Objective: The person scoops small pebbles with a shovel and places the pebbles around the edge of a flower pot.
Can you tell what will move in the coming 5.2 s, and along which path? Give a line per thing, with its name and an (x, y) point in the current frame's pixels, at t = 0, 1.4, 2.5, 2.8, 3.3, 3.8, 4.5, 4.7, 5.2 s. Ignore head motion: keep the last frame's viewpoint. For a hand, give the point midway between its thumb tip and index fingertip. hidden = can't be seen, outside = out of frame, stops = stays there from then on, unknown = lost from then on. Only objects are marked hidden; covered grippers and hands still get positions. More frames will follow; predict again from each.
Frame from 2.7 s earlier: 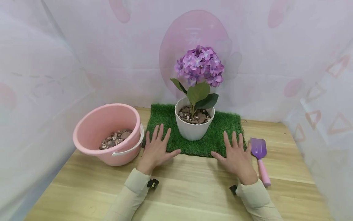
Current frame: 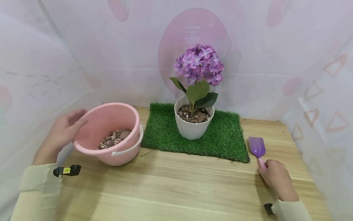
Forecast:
pink bucket with white handle: (109, 134) (109, 135) (116, 145) (120, 148) (127, 153) (137, 155) (154, 155) (158, 155) (163, 154)
purple shovel with pink handle: (260, 158) (264, 153) (262, 148) (260, 147) (255, 146) (253, 144) (252, 143) (252, 142) (251, 138)
left hand: (83, 113) (82, 117) (88, 125) (92, 128) (102, 129) (112, 130) (130, 129) (134, 128) (141, 126)
right hand: (256, 167) (264, 156) (263, 152) (260, 150) (255, 148) (253, 147) (254, 146) (253, 146) (254, 141)

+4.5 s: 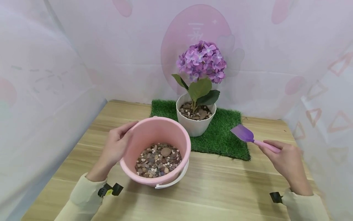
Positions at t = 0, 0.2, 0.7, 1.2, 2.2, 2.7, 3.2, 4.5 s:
pink bucket with white handle: (156, 152) (159, 152) (164, 151) stops
purple shovel with pink handle: (254, 141) (253, 140) (252, 136) (247, 128) (224, 122) (210, 131) (197, 141) (184, 150)
left hand: (132, 125) (136, 124) (143, 122) (146, 121) stops
right hand: (255, 144) (254, 144) (255, 139) (252, 131) (227, 124) (210, 131) (195, 142) (186, 148)

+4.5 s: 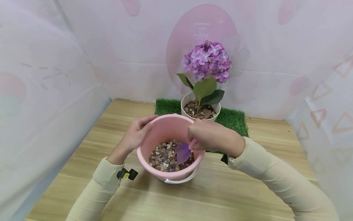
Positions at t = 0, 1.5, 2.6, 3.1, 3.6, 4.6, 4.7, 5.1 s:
purple shovel with pink handle: (190, 148) (182, 150) (171, 151) (171, 147) (173, 144) (182, 141) (185, 140) (193, 137)
right hand: (191, 147) (180, 149) (166, 151) (167, 146) (172, 145) (185, 142) (187, 142) (194, 139)

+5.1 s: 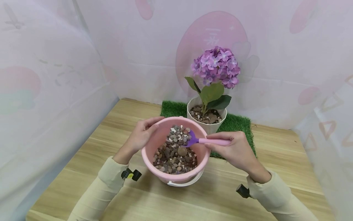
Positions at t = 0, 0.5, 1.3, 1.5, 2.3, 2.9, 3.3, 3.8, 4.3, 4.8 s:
purple shovel with pink handle: (199, 141) (209, 138) (224, 130) (225, 128) (220, 121) (212, 116) stops
right hand: (200, 142) (211, 140) (226, 133) (227, 130) (218, 122) (210, 116) (210, 114) stops

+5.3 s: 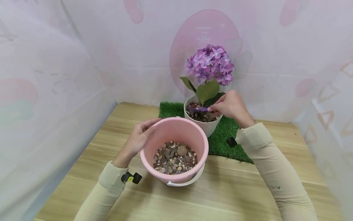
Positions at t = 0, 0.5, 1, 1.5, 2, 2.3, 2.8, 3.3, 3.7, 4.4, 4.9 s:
purple shovel with pink handle: (208, 109) (209, 108) (215, 108) (217, 111) (216, 116) (211, 121) (204, 131) (201, 141) (194, 148) (189, 159) (183, 161)
right hand: (205, 109) (206, 109) (212, 109) (214, 112) (213, 117) (209, 123) (202, 132) (197, 141) (193, 148) (187, 154) (184, 158)

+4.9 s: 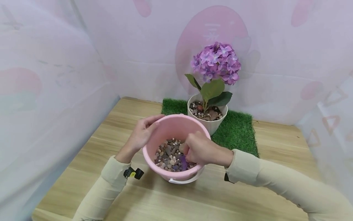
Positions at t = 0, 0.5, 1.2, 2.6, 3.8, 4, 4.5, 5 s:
purple shovel with pink handle: (186, 160) (184, 158) (175, 152) (186, 141) (218, 136) (223, 134) (234, 129) (235, 125)
right hand: (187, 157) (184, 154) (171, 151) (186, 144) (219, 140) (224, 139) (234, 133) (235, 127)

